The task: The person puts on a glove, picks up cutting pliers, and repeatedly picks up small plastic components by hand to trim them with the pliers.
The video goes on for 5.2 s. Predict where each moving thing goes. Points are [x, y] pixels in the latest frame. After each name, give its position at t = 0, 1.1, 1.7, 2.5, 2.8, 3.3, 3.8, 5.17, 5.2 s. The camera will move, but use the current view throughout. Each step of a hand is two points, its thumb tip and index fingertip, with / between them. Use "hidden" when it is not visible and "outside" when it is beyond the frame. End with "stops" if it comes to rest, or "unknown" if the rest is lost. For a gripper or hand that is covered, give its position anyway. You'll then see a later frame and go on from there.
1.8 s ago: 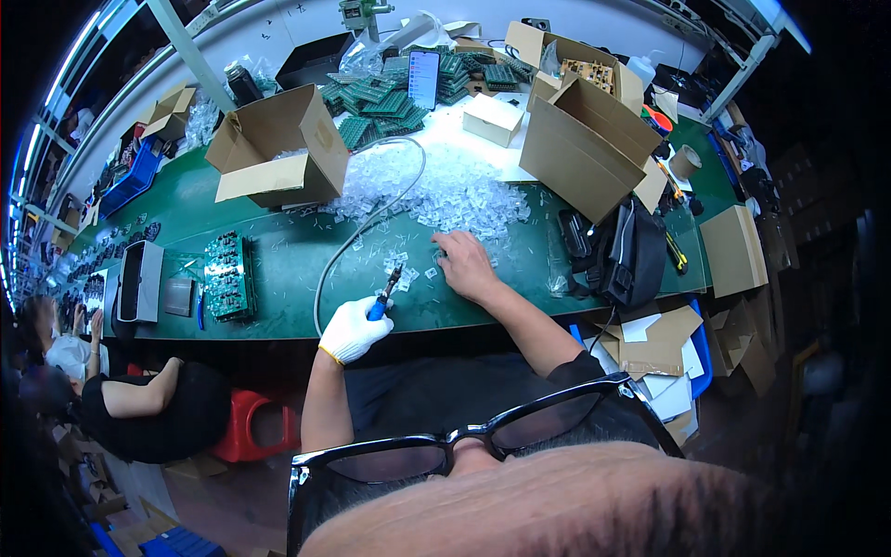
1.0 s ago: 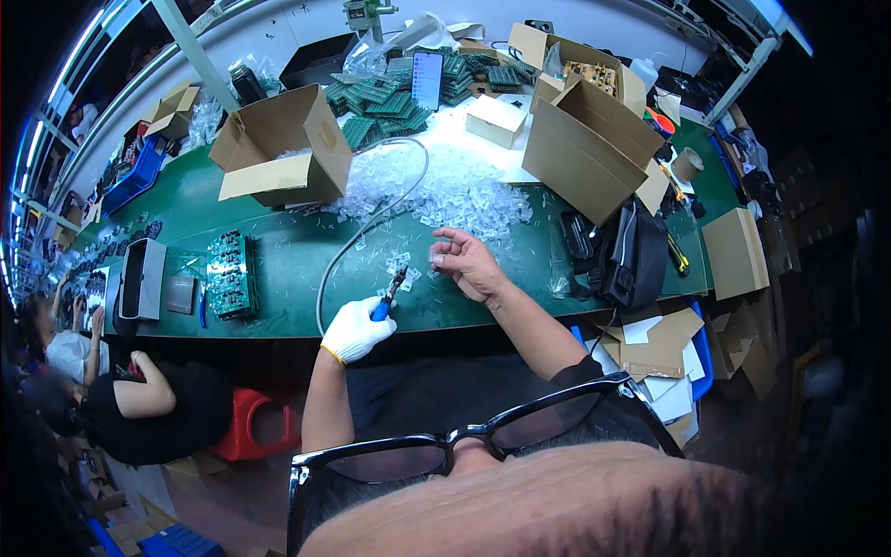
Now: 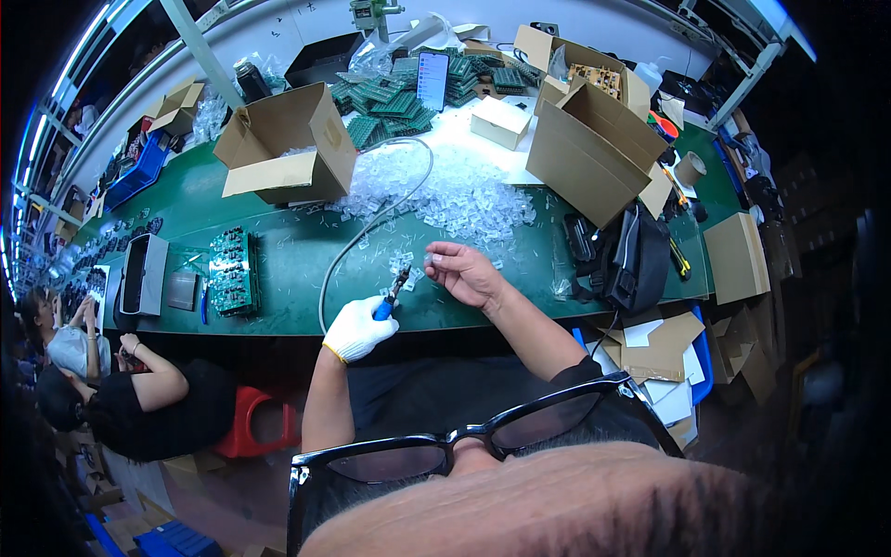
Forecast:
small clear plastic component: [497, 263] [497, 263] [497, 263] [497, 263] [490, 261] [479, 257] [431, 260] [413, 271] [413, 271]
right hand: [435, 257]/[427, 249] [424, 270]/[425, 263] [421, 271]/[422, 264] [427, 276]/[429, 268] [480, 266]/[478, 256] [481, 261]/[478, 253] [435, 262]/[428, 249] [417, 266]/[417, 258] [417, 266]/[417, 258]

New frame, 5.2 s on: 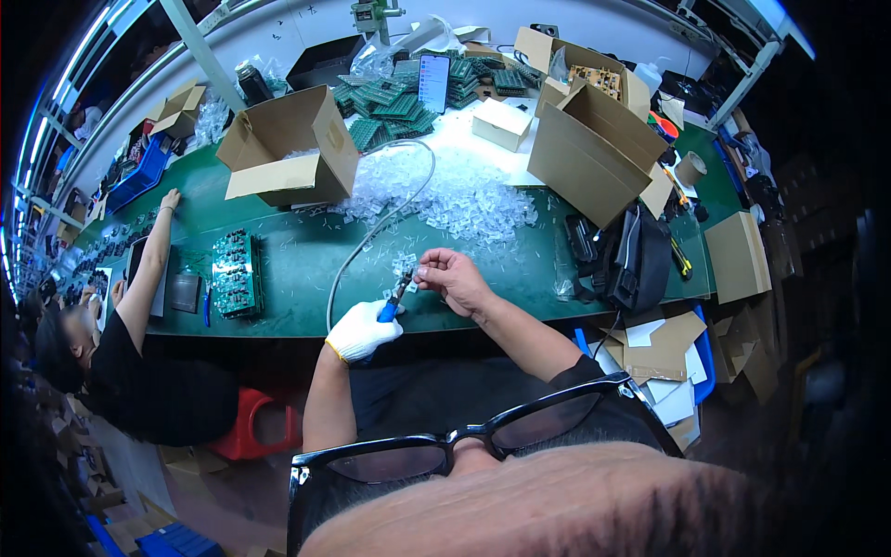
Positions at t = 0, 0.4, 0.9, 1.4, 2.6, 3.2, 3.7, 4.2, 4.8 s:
small clear plastic component: [416, 273] [424, 269] [448, 260] [440, 273] hidden hidden hidden hidden hidden
small clear plastic component: hidden hidden hidden [483, 237] [419, 273] [444, 265] hidden hidden hidden
small clear plastic component: hidden hidden hidden hidden hidden hidden [469, 235] [435, 264] [420, 267]
right hand: [420, 268]/[420, 260] [429, 266]/[429, 259] [449, 267]/[449, 254] [482, 241]/[483, 230] [424, 271]/[423, 267] [447, 268]/[448, 258] [468, 243]/[467, 230] [442, 258]/[437, 250] [425, 266]/[426, 248]

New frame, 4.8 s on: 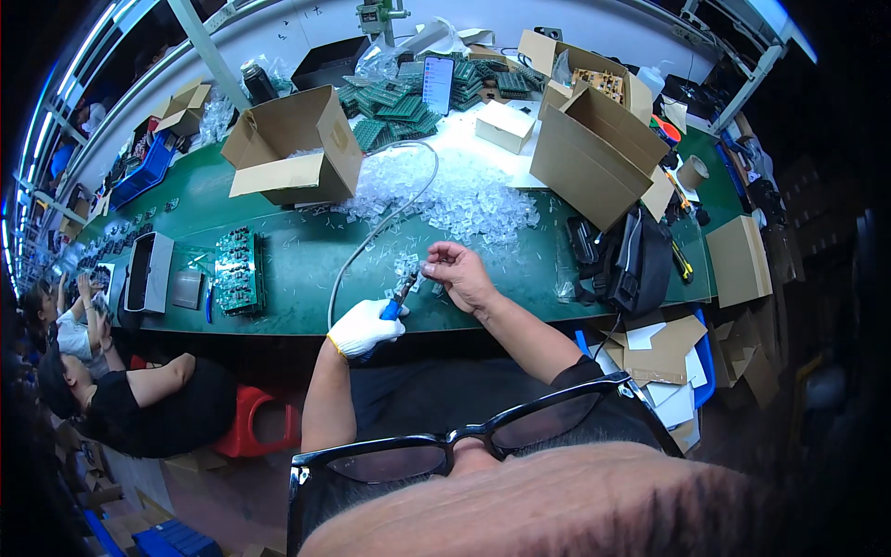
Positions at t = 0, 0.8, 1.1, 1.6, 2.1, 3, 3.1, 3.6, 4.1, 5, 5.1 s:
small clear plastic component: hidden hidden hidden [459, 239] [434, 261] [422, 269] [424, 266] [422, 267] [419, 271] [436, 269] [435, 272]
right hand: [427, 266]/[428, 249] [435, 272]/[437, 257] [454, 262]/[458, 247] [460, 247]/[459, 235] [439, 261]/[438, 244] [427, 268]/[427, 244] [428, 266]/[425, 247] [428, 259]/[428, 258] [421, 266]/[421, 265] [435, 273]/[440, 268] [435, 276]/[442, 269]

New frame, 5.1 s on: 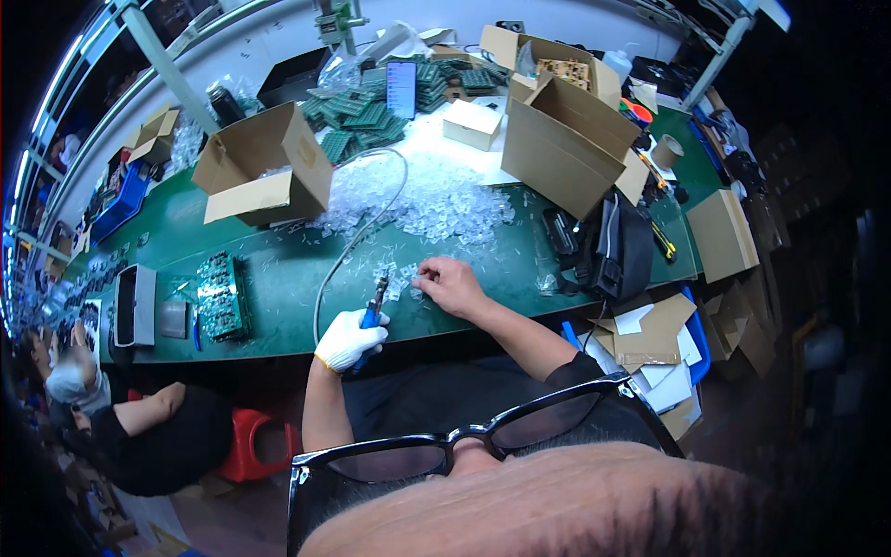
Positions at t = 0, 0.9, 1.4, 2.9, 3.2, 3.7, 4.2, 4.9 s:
small clear plastic component: hidden [459, 237] [418, 268] [407, 277] hidden hidden hidden hidden
small clear plastic component: hidden hidden hidden hidden hidden [461, 239] [417, 269] [401, 277]
right hand: [417, 282]/[423, 274] [463, 245]/[460, 226] [423, 272]/[426, 237] [413, 280]/[418, 241] [435, 267]/[437, 241] [461, 246]/[459, 224] [420, 271]/[424, 234] [405, 279]/[407, 243]

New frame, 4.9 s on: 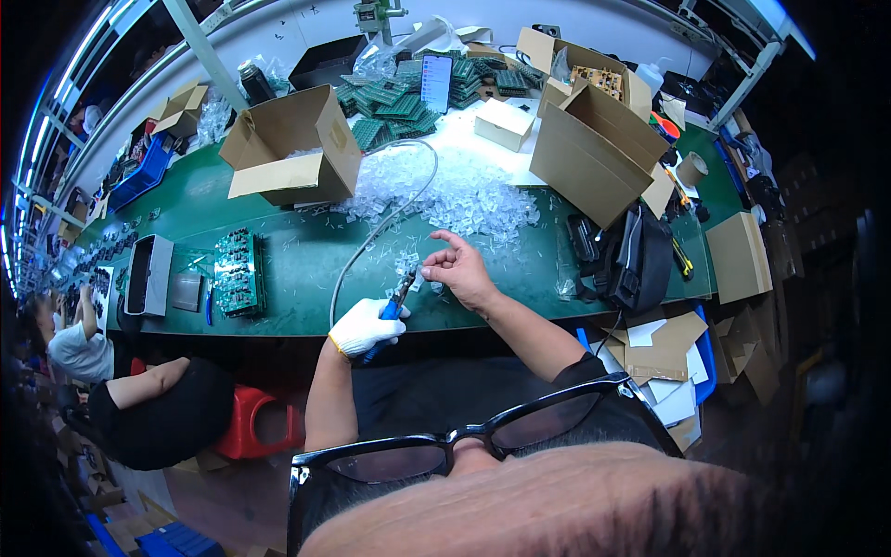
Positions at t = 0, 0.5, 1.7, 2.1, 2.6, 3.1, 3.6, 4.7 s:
small clear plastic component: hidden hidden hidden hidden hidden hidden [460, 244] [425, 270]
right hand: [424, 271]/[429, 236] [432, 270]/[437, 239] [474, 250]/[464, 232] [467, 247]/[462, 225] [467, 248]/[462, 229] [464, 253]/[460, 238] [468, 253]/[459, 234] [429, 276]/[432, 234]

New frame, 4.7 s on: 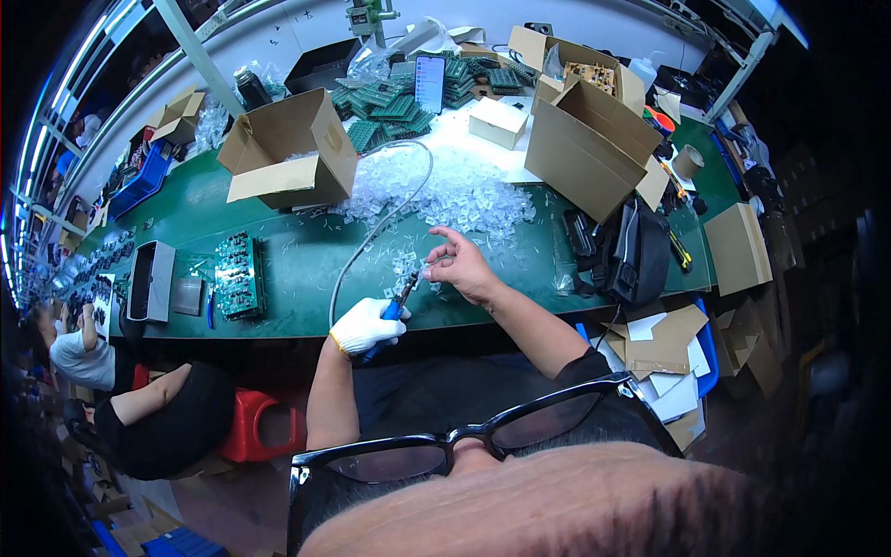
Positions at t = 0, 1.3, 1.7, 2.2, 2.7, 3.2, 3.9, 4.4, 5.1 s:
small clear plastic component: hidden [460, 221] [425, 263] [421, 270] [438, 266] hidden hidden hidden hidden
small clear plastic component: hidden hidden hidden hidden hidden [444, 227] [420, 261] [415, 267] [435, 269]
right hand: [427, 275]/[429, 233] [464, 229]/[457, 209] [426, 267]/[429, 232] [426, 274]/[426, 234] [442, 267]/[440, 247] [441, 235]/[441, 224] [424, 258]/[419, 247] [417, 265]/[419, 258] [432, 271]/[434, 262]

